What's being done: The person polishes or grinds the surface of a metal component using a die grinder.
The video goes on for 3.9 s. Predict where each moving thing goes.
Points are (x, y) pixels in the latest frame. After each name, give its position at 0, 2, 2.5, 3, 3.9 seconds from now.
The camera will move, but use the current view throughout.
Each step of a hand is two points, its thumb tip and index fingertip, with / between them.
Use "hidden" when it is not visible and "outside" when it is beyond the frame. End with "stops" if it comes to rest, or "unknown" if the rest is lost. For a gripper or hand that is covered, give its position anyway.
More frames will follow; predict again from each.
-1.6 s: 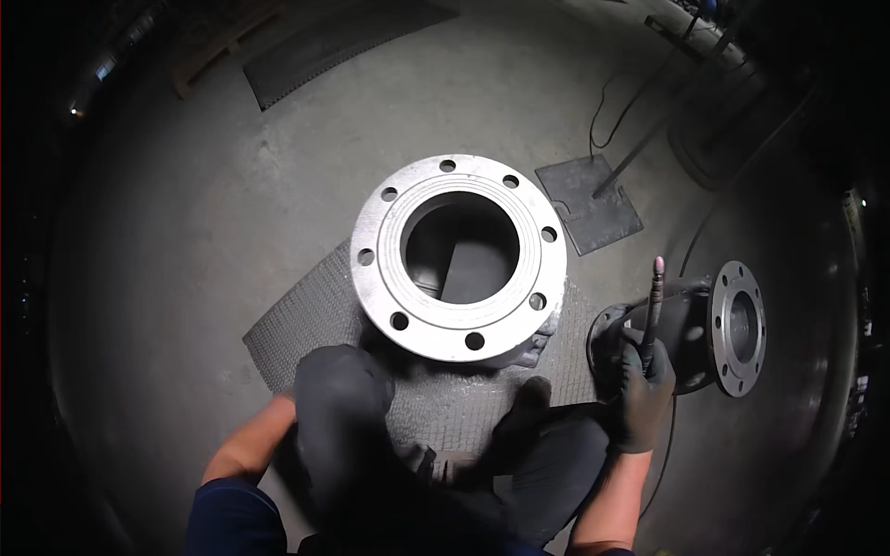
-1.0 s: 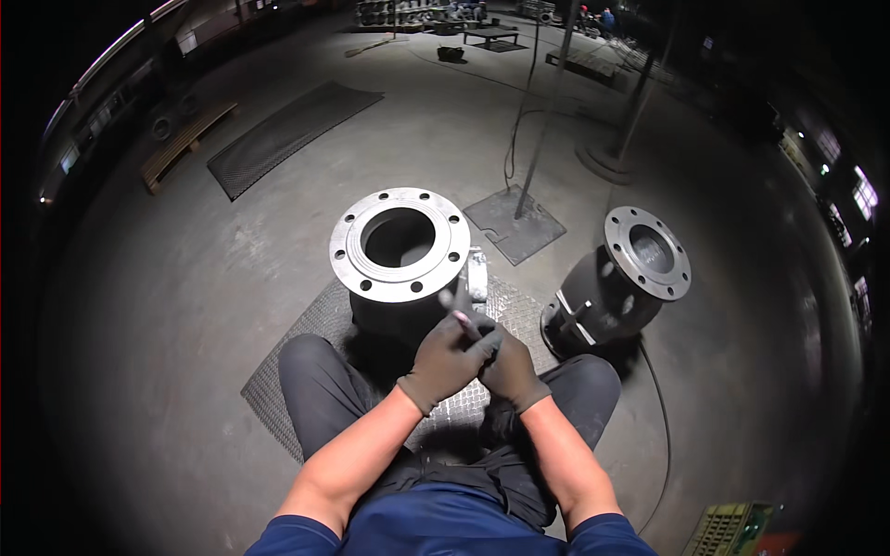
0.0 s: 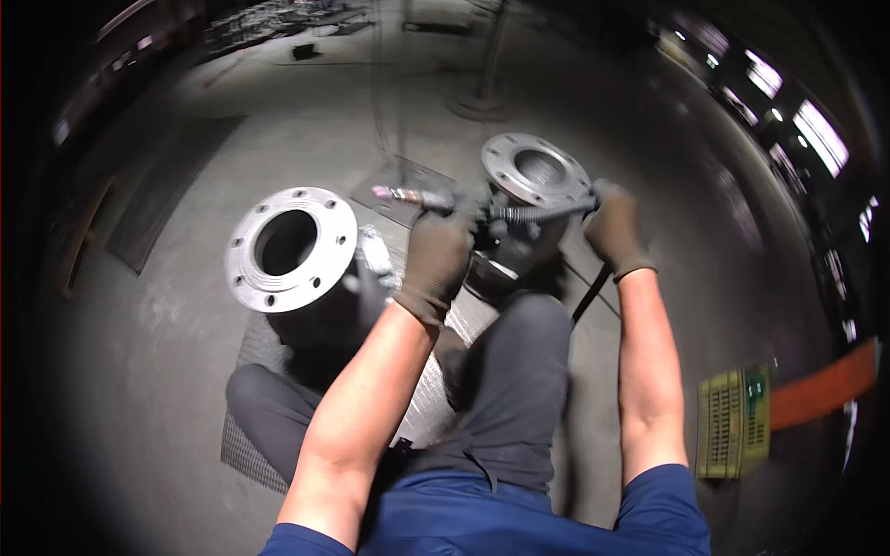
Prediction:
die grinder with pink stone tip: (438, 203) hidden (361, 181) (317, 175) (334, 184)
gray corrugated air hose: (545, 213) (358, 383) (504, 418) (424, 430) (566, 405)
right hand: (593, 209)/(590, 197) (509, 499)/(508, 503) (706, 458)/(718, 450) (594, 493)/(603, 490) (787, 468)/(799, 460)

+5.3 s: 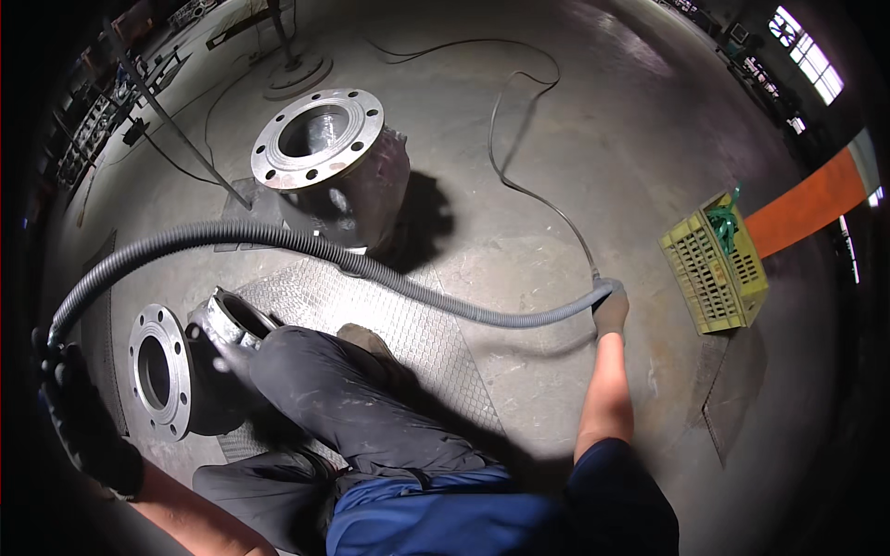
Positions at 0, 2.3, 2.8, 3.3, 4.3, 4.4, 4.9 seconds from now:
die grinder with pink stone tip: (53, 359) hidden hidden hidden (150, 397) (157, 377) (238, 308)
gray corrugated air hose: (369, 271) (412, 358) (401, 355) (361, 389) (405, 255) (421, 260) (428, 344)
right hand: (595, 283)/(596, 282) (581, 178)/(582, 182) (665, 234)/(666, 217) (509, 398)/(518, 387) (571, 255)/(574, 247) (589, 254)/(598, 239) (472, 310)/(485, 292)

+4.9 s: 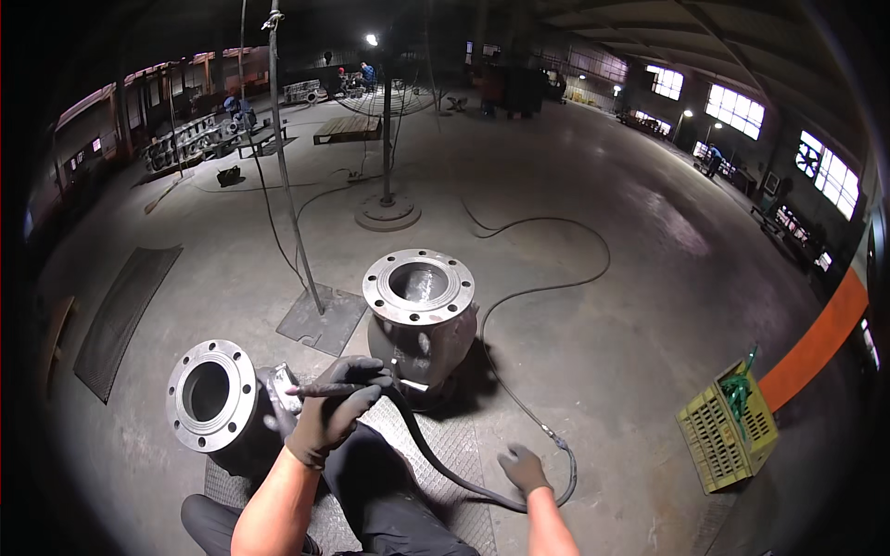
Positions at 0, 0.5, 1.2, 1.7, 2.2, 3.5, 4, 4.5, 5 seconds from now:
die grinder with pink stone tip: (338, 389) (266, 394) (275, 435) (295, 422) (276, 328) (260, 340) (255, 338) (252, 349) (263, 344)
flanged metal valve body: (231, 406) (231, 406) (231, 406) (231, 406) (231, 406) (234, 434) (233, 430) stops
left hand: (369, 394)/(369, 366) (287, 408)/(284, 396) (261, 452)/(292, 447) (302, 458)/(311, 456) (149, 410)/(163, 418) (183, 449)/(198, 460) (200, 478)/(192, 457) (171, 437)/(182, 451) (167, 427)/(177, 438)
right hand: (498, 456)/(512, 444) (274, 406)/(271, 377) (262, 409)/(257, 432) (272, 426)/(270, 436) (265, 338)/(270, 343) (253, 357)/(259, 359) (246, 353)/(255, 357) (244, 358)/(254, 373) (258, 346)/(260, 359)

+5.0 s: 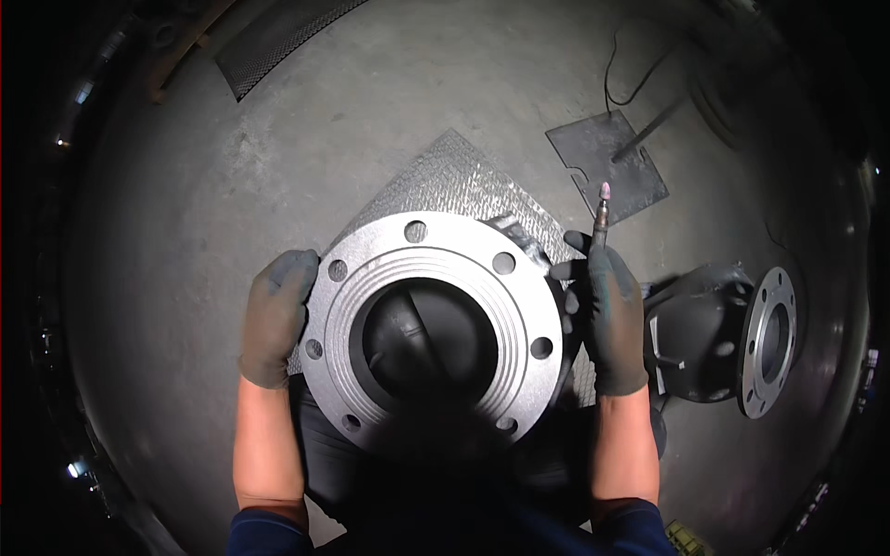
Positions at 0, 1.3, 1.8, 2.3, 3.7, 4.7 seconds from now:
die grinder with pink stone tip: (599, 239) (681, 303) (585, 423) (571, 429) (548, 456) (589, 274)
left hand: (308, 257)/(319, 272) (245, 325)/(259, 306) (540, 450)/(562, 427) (543, 457)/(552, 457) (545, 479)/(545, 463) (348, 365)/(357, 362)
right hand: (595, 245)/(568, 243) (669, 313)/(664, 304) (597, 423)/(558, 411) (570, 434)/(543, 421) (556, 466)/(566, 440) (562, 290)/(557, 289)

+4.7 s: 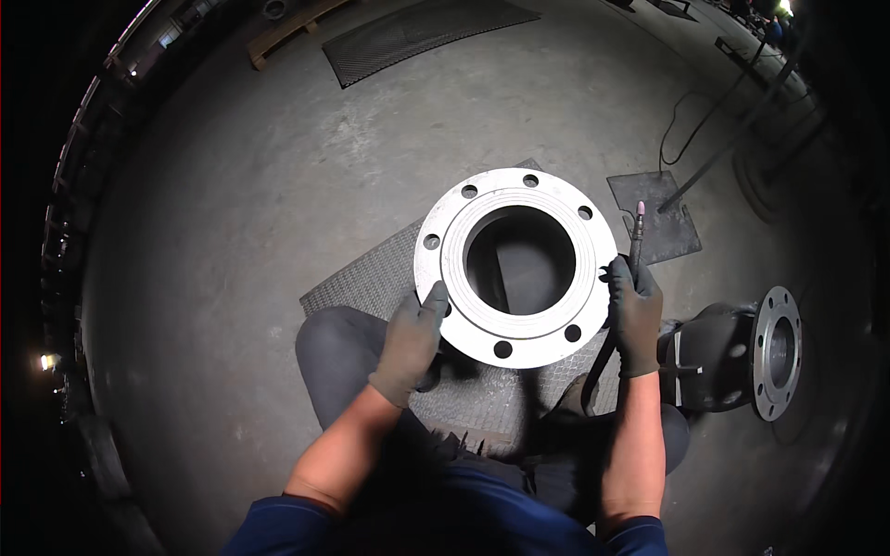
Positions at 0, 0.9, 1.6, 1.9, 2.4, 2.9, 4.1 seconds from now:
die grinder with pink stone tip: (636, 253) (621, 334) (582, 299) (580, 299) (573, 299) (570, 299) (590, 322)
left hand: (436, 286)/(437, 295) (488, 294)/(485, 250) (491, 304)/(489, 256) (490, 306)/(484, 255) (487, 307)/(483, 257) (493, 306)/(486, 256) (484, 306)/(478, 258)
right hand: (616, 260)/(610, 266) (625, 345)/(619, 332) (597, 309)/(586, 295) (598, 313)/(586, 293) (595, 310)/(583, 291) (590, 317)/(581, 298) (608, 336)/(599, 326)

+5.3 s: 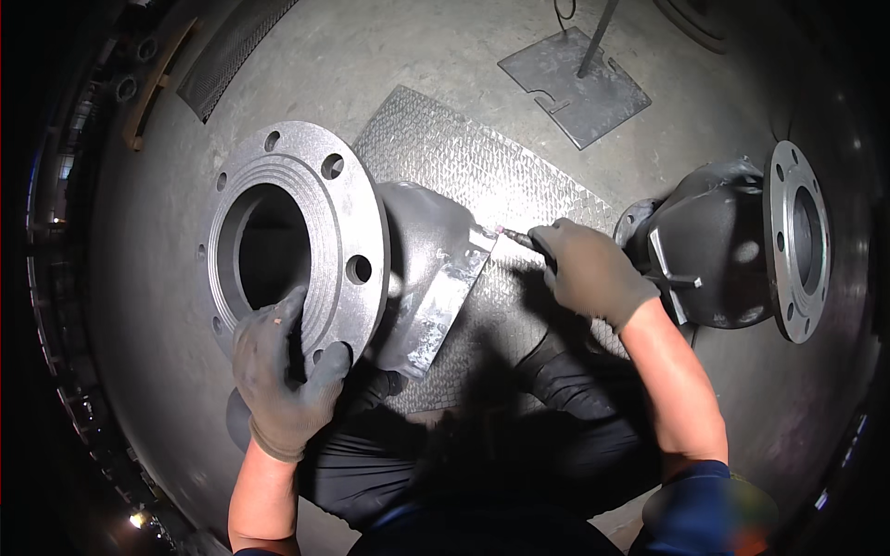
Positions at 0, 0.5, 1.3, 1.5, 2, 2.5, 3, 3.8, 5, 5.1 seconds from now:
die grinder with pink stone tip: (533, 243) (525, 240) (532, 246) (515, 254) (506, 255) (510, 274) (515, 315) (518, 311) (491, 299) (481, 296)
flanged metal valve body: (350, 264) (350, 263) (351, 263) (350, 264) (349, 263) (345, 268) (328, 277) (331, 278) stops
left hand: (333, 349)/(296, 297) (333, 347)/(295, 295) (331, 348)/(296, 295) (331, 346)/(294, 294) (333, 346)/(295, 296) (337, 341)/(300, 294) (345, 332)/(307, 284) (343, 331)/(305, 284) (325, 324)/(300, 284) (326, 321)/(300, 282)
right hand: (552, 269)/(542, 251) (548, 260)/(537, 242) (551, 270)/(542, 256) (539, 279)/(527, 259) (536, 273)/(522, 259) (542, 296)/(524, 269) (538, 339)/(513, 303) (535, 328)/(511, 295) (510, 336)/(491, 299) (499, 329)/(481, 291)

